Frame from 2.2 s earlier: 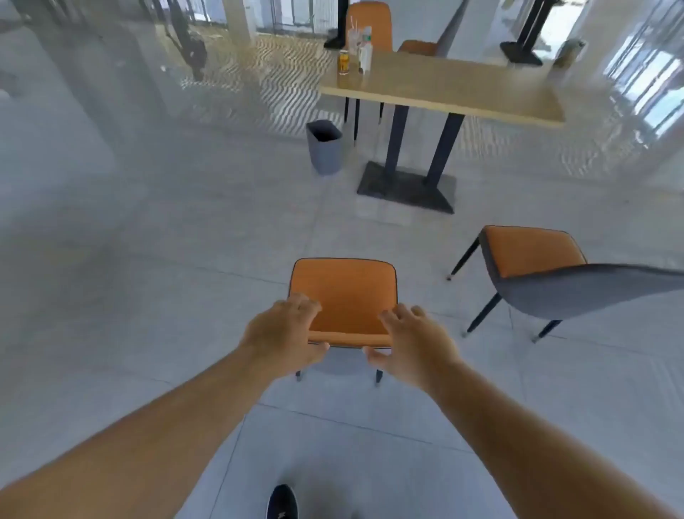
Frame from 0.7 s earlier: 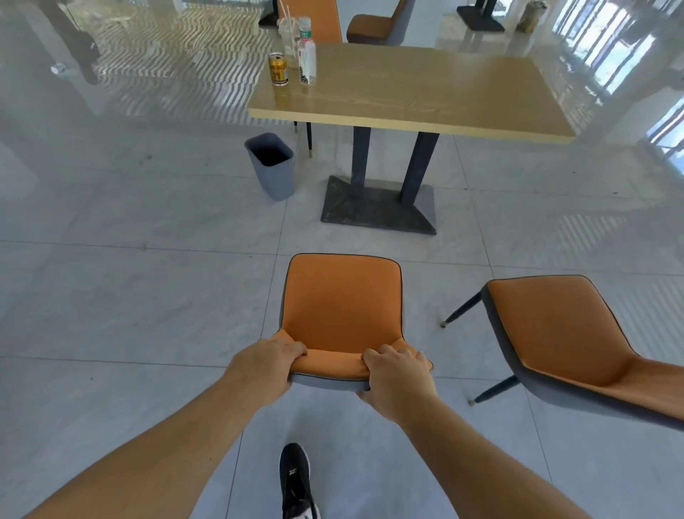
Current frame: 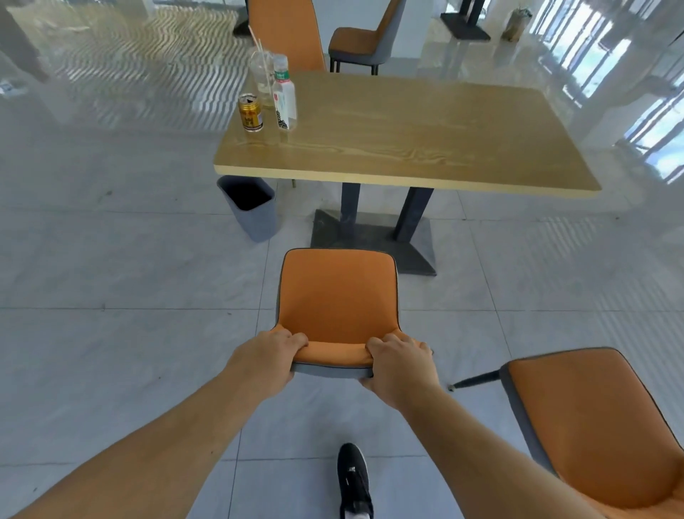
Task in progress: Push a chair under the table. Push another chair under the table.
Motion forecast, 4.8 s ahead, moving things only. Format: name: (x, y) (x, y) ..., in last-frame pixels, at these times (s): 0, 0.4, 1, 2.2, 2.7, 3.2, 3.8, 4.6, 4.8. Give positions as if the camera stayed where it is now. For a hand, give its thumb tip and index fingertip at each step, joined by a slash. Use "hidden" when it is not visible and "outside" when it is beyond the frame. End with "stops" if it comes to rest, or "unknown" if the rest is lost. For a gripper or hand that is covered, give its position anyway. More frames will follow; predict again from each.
orange chair with grey back: (339, 308) (348, 257) (352, 246) (375, 267) stops
orange chair with grey back: (598, 428) (598, 428) (598, 428) (598, 428) (587, 410) (579, 422) (585, 426) (521, 336) (510, 312)
left hand: (295, 363)/(307, 341) (313, 284)/(323, 267) (332, 274)/(327, 244) outside outside outside outside (677, 424)/(647, 390) (635, 374)/(611, 347)
right hand: (356, 374)/(371, 357) (368, 289)/(381, 278) (369, 273)/(385, 249) unknown

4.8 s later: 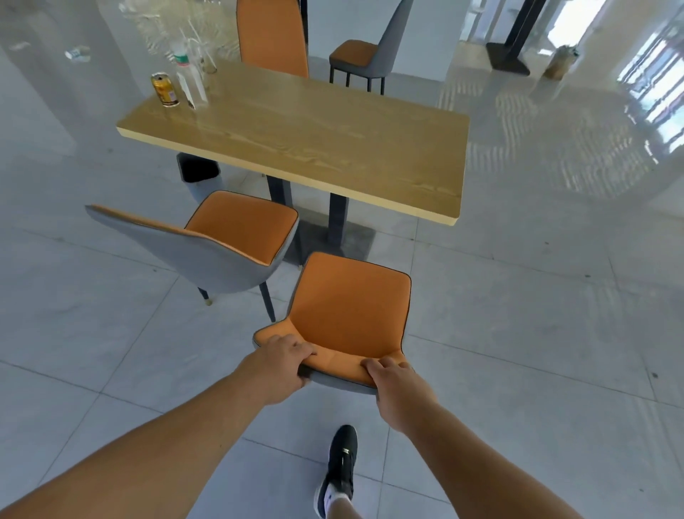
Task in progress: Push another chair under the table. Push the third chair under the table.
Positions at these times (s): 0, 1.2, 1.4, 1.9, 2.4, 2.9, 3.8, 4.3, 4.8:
orange chair with grey back: (224, 244) (218, 216) (217, 217) (214, 218) (194, 204) stops
orange chair with grey back: (345, 319) (339, 256) (333, 257) (318, 252) (323, 234) stops
left hand: (310, 373)/(315, 346) (188, 233)/(195, 217) (190, 239)/(187, 229) (185, 249)/(184, 236) (214, 191)/(214, 179) outside outside outside outside
right hand: (379, 387)/(363, 360) (278, 263)/(284, 260) (280, 268)/(282, 267) (265, 269)/(266, 267) (248, 203)/(280, 198) outside outside outside outside

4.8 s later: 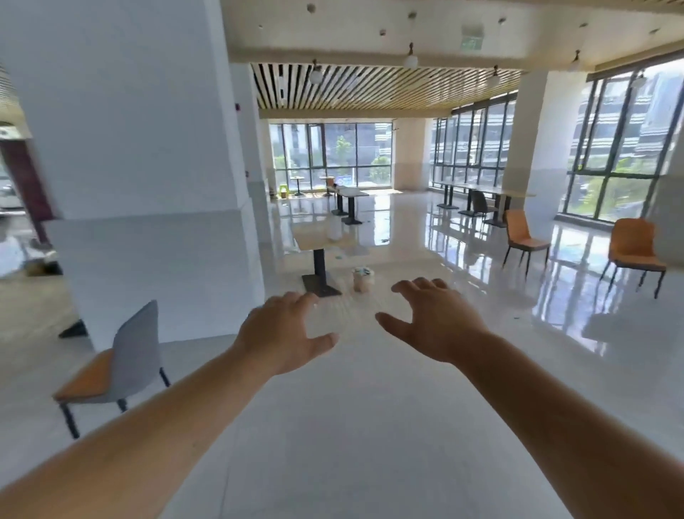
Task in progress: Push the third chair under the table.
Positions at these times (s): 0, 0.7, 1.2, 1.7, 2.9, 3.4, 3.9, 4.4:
orange chair with grey back: (118, 369) (118, 369) (118, 369) (118, 369) (100, 373) (81, 415) (100, 475) outside
left hand: (339, 333)/(316, 297) (219, 256)/(203, 251) (198, 262)/(181, 258) (162, 263)/(142, 268) (117, 326)/(114, 327) (118, 341)/(116, 343) (134, 363)/(134, 364) (108, 406)/(107, 411)
right hand: (377, 315)/(393, 288) (233, 249)/(242, 242) (218, 248)/(222, 248) (169, 252)/(166, 253) (131, 314)/(124, 317) (116, 330)/(108, 333) (106, 363)/(103, 367) (61, 413)/(62, 414)

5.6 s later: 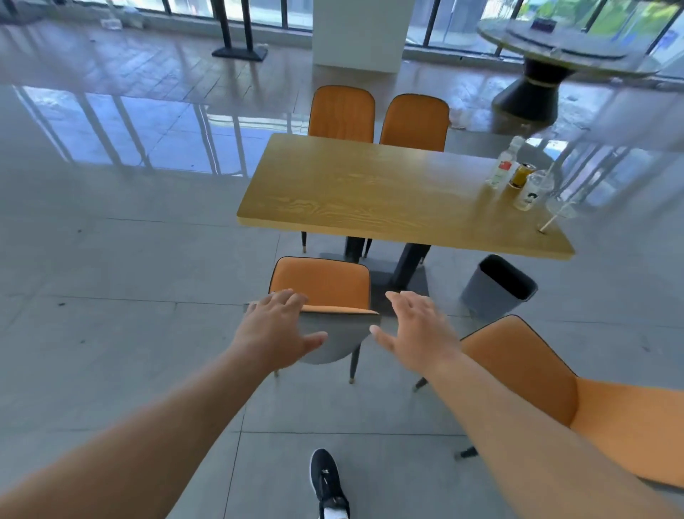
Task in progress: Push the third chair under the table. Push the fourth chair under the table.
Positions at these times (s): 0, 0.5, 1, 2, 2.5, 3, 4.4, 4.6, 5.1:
orange chair with grey back: (561, 396) (561, 396) (561, 396) (544, 388) (535, 394) (484, 353) (462, 310) (460, 311) (444, 318)
left hand: (326, 331)/(304, 293) (576, 499)/(512, 393) outside outside outside (609, 404)/(604, 390) (379, 322)/(369, 318) (374, 329)/(363, 326) (394, 331)/(384, 329)
right hand: (374, 323)/(392, 292) outside/(622, 441) outside outside outside (659, 397)/(639, 381) (491, 325)/(494, 321) (486, 331)/(487, 325) (459, 335)/(459, 335)

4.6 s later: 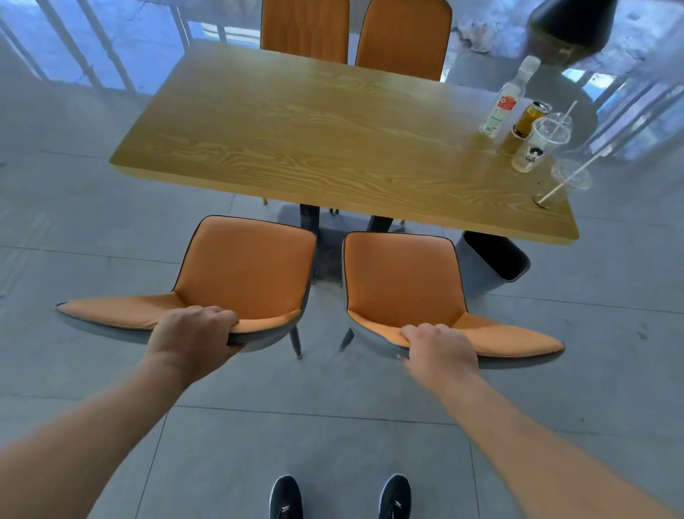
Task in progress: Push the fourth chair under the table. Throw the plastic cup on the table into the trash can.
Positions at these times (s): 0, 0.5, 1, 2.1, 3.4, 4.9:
orange chair with grey back: (235, 284) (249, 284) (271, 294) stops
orange chair with grey back: (411, 294) (389, 301) (363, 375) stops
clear plastic cup with straw: (562, 183) (562, 183) (562, 183) (562, 183) (562, 183) (618, 188)
lidded plastic cup with logo and straw: (540, 144) (540, 144) (540, 144) (540, 144) (540, 144) (577, 161)
left hand: (239, 341)/(217, 341) (268, 346)/(247, 345) (545, 135)/(483, 84) outside (665, 134)/(622, 151) (632, 166)/(627, 184)
right hand: (399, 349)/(404, 340) (357, 356)/(357, 355) (587, 166)/(630, 122) outside (648, 111)/(608, 71) (605, 149)/(581, 145)

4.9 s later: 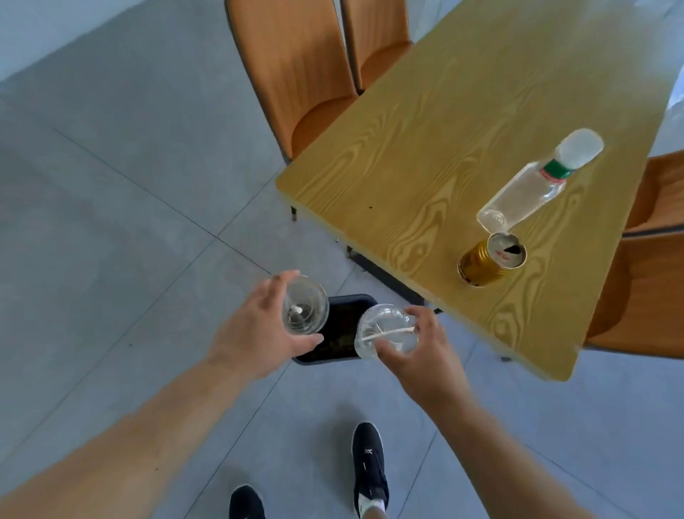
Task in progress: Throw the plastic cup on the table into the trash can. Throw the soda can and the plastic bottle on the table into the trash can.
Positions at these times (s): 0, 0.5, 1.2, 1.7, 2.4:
clear plastic cup with straw: (302, 305) (316, 315) hidden hidden hidden
lidded plastic cup with logo and straw: (385, 331) (351, 322) hidden hidden hidden
gold soda can: (493, 260) (493, 260) (493, 260) (461, 268) (300, 288)
clear plastic bottle with white cap: (534, 185) (534, 185) (534, 185) (512, 206) (396, 298)
left hand: (321, 340)/(297, 270) (332, 338)/(302, 286) (537, 271)/(496, 203) (488, 281)/(472, 243) (320, 310)/(295, 270)
right hand: (378, 339)/(405, 310) (366, 329)/(391, 310) (558, 213)/(604, 182) (524, 188)/(534, 185) (385, 293)/(405, 281)

